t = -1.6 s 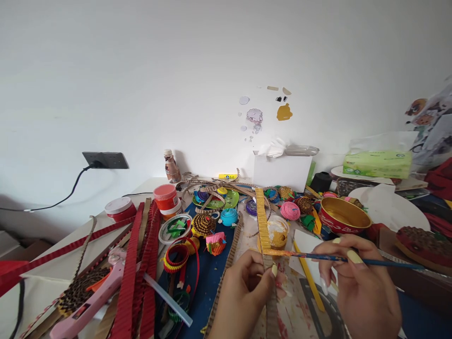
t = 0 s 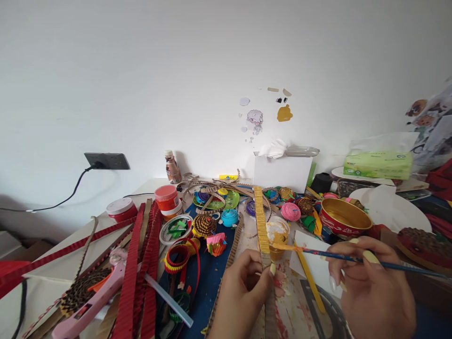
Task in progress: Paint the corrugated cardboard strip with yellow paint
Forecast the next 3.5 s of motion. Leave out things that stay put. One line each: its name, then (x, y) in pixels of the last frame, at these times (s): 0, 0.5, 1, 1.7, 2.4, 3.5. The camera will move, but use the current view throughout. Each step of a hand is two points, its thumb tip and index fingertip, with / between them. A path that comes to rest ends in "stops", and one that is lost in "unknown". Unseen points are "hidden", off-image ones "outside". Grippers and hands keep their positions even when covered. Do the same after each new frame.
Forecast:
partly yellow corrugated cardboard strip: (266, 256) (267, 256) (268, 257) (267, 257) (266, 257) (255, 253)
left hand: (280, 266)/(268, 271) (281, 266)/(269, 272) (281, 266)/(270, 273) (279, 266)/(269, 271) (280, 266)/(268, 272) (262, 248)/(262, 244)
right hand: (360, 248)/(358, 248) (347, 252)/(345, 248) (346, 254)/(343, 251) (348, 255)/(344, 249) (350, 251)/(347, 250) (363, 250)/(356, 252)

